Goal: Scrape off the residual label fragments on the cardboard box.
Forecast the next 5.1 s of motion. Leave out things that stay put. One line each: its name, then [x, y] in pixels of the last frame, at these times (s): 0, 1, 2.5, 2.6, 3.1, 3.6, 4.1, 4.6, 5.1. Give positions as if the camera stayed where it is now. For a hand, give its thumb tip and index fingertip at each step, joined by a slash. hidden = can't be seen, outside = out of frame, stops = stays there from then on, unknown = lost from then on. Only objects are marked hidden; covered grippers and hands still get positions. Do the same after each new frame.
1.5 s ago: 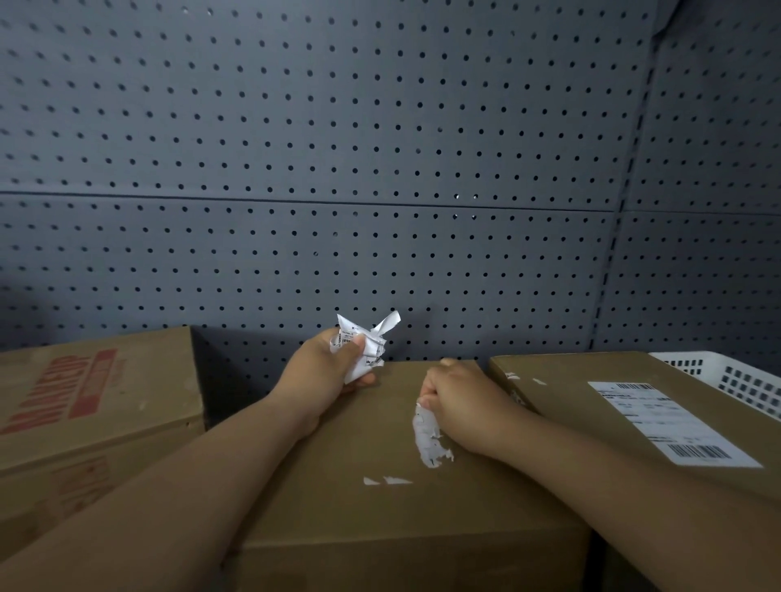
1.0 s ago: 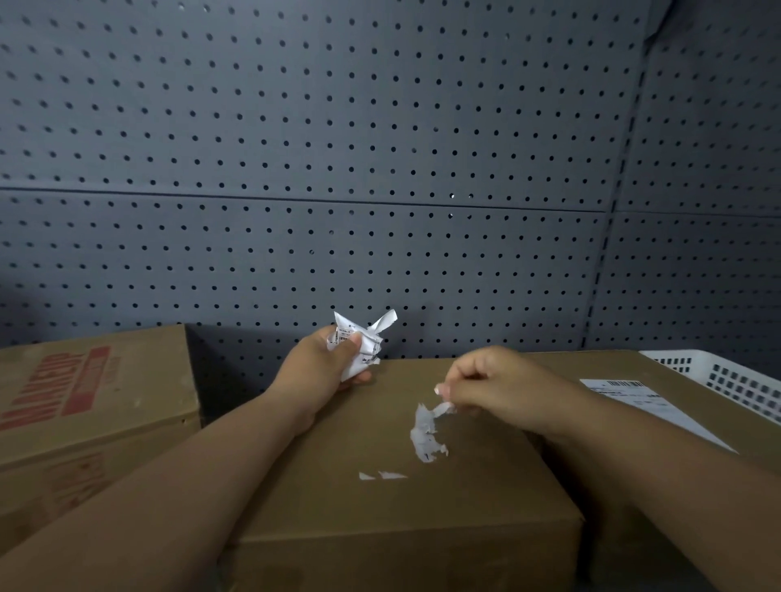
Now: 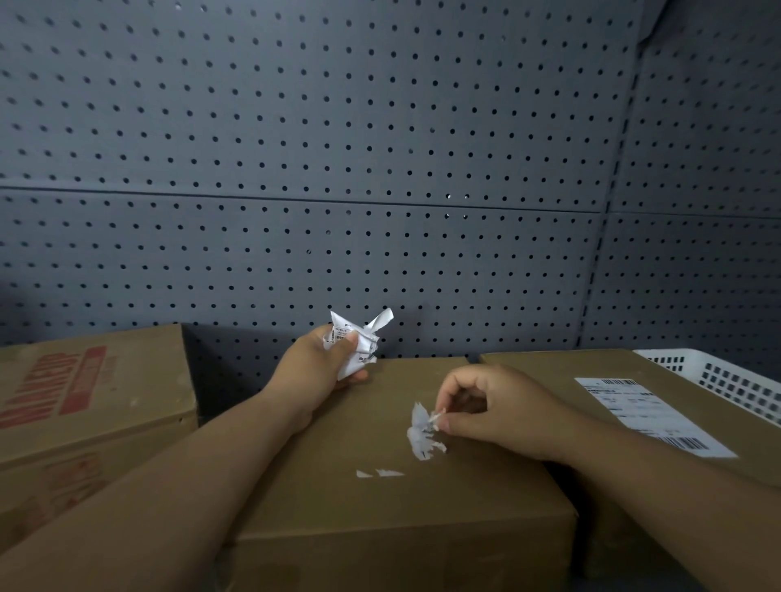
small white label scrap: [433, 420] [423, 424] [455, 421] [456, 422] [452, 422] [448, 421] [448, 415] [457, 428] hidden
right hand: [428, 422]/[432, 413] [420, 445]/[403, 420] [427, 433]/[427, 442] [428, 437]/[428, 445] [408, 440]/[407, 445] [429, 437]/[431, 448] [414, 453]/[438, 436] [427, 440]/[412, 436] [431, 422]/[425, 441]

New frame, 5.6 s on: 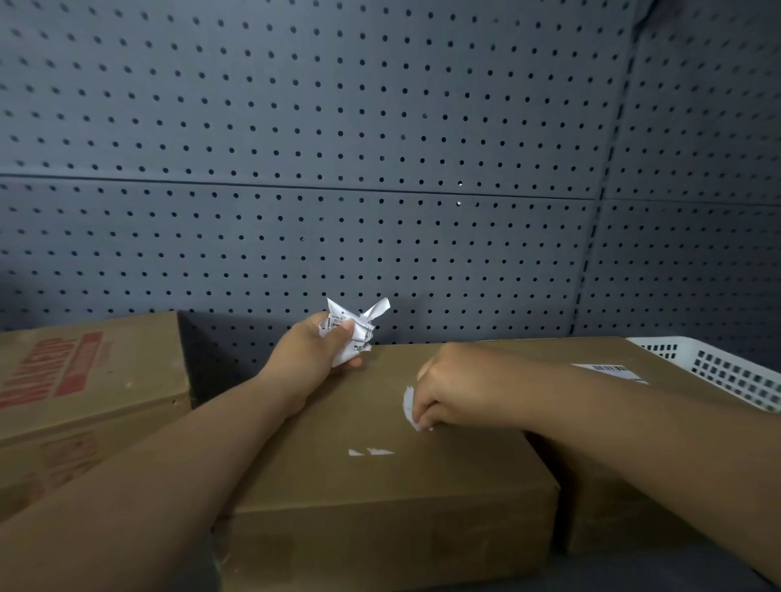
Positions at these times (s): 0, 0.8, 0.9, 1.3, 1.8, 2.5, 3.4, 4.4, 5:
right hand: [413, 414]/[416, 423] [410, 413]/[417, 426] [410, 410]/[414, 423] [410, 406]/[419, 425] [411, 410]/[420, 422] [415, 398]/[422, 413] [436, 398]/[439, 418] [416, 395]/[419, 409] [419, 394]/[434, 409]

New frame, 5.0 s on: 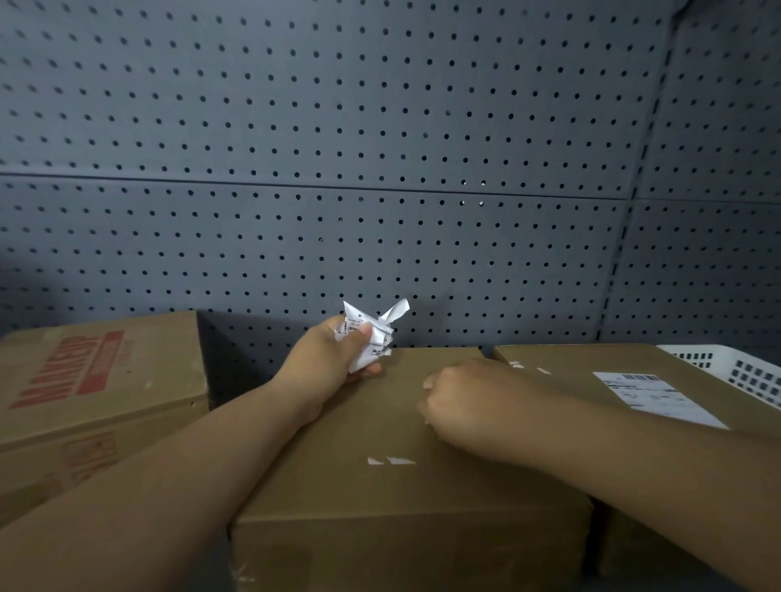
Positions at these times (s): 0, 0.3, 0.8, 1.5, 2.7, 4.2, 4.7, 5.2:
crumpled white label paper: [371, 332] [370, 331] [369, 331] [370, 331] [376, 336] [396, 313] [398, 295] [403, 302]
small white label scrap: hidden [464, 381] [449, 393] hidden hidden [412, 283] hidden hidden
left hand: [366, 323]/[377, 331] [366, 321]/[376, 327] [367, 320]/[380, 327] [368, 321]/[379, 326] [374, 322]/[383, 329] [394, 308]/[412, 316] [395, 282]/[430, 291] [402, 290]/[429, 298]
right hand: [441, 401]/[456, 417] [435, 395]/[433, 407] [418, 415]/[414, 414] [424, 382]/[415, 385] [427, 392]/[427, 400] [407, 283]/[400, 279] [402, 298]/[398, 304] [400, 297]/[407, 309]

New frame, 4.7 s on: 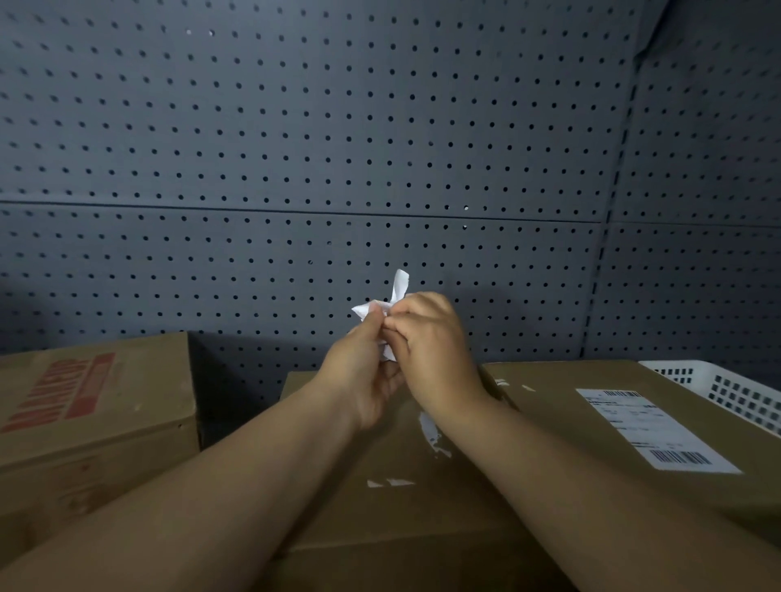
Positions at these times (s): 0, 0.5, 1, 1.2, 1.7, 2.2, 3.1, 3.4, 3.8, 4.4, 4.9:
crumpled white label paper: [383, 316] [388, 323] [376, 329] [378, 341] stops
left hand: [381, 304]/[414, 312] [387, 312]/[413, 319] [381, 320]/[399, 324] [381, 332]/[394, 341] [382, 338]/[393, 348] [379, 339]/[388, 345] stops
right hand: [387, 320]/[384, 325] [385, 319]/[392, 330] [402, 315]/[390, 292] [407, 401]/[408, 399] [432, 450]/[422, 454] [428, 457]/[419, 457] [432, 459]/[426, 457] [428, 456]/[427, 458] [435, 458]/[425, 455] [427, 450]/[422, 454] [438, 453]/[428, 448]

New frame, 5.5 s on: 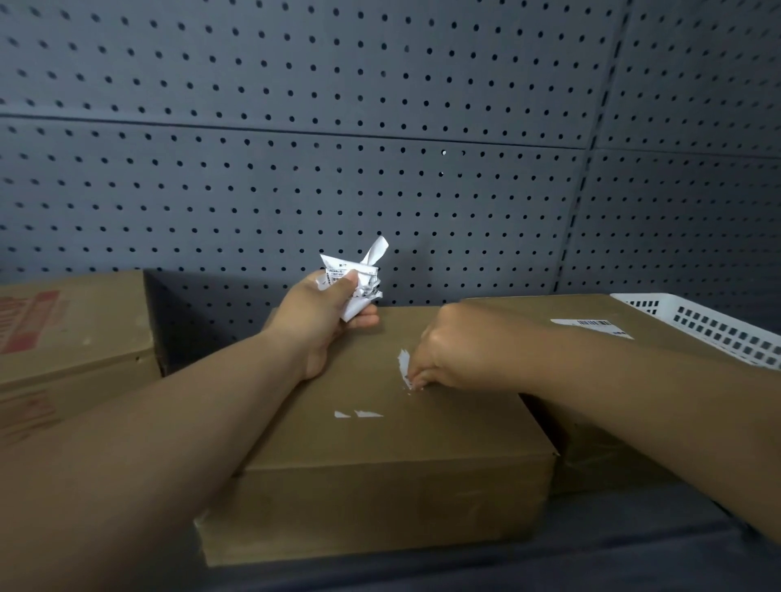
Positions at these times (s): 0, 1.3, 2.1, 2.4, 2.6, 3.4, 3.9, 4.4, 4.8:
right hand: [397, 370]/[390, 376] [411, 377]/[400, 377] [416, 364]/[419, 381] [407, 373]/[405, 385] [409, 366]/[442, 380] [402, 370]/[414, 388] [413, 367]/[434, 382] [421, 366]/[427, 384] [402, 372]/[400, 376]

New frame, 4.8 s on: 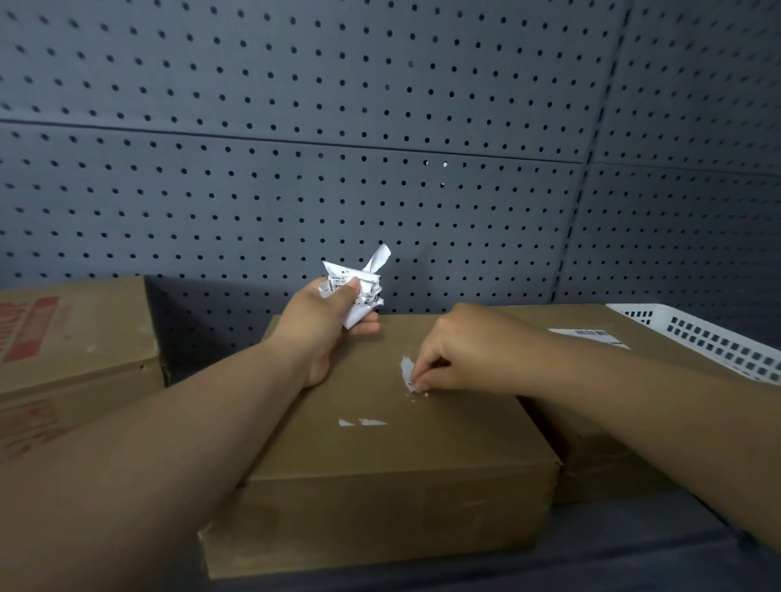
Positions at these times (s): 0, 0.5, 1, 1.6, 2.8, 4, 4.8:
right hand: [405, 381]/[403, 385] [410, 380]/[400, 393] [435, 390]/[447, 404] [412, 353]/[404, 365] [422, 369]/[395, 381] [398, 380]/[400, 387] [396, 381]/[400, 387]

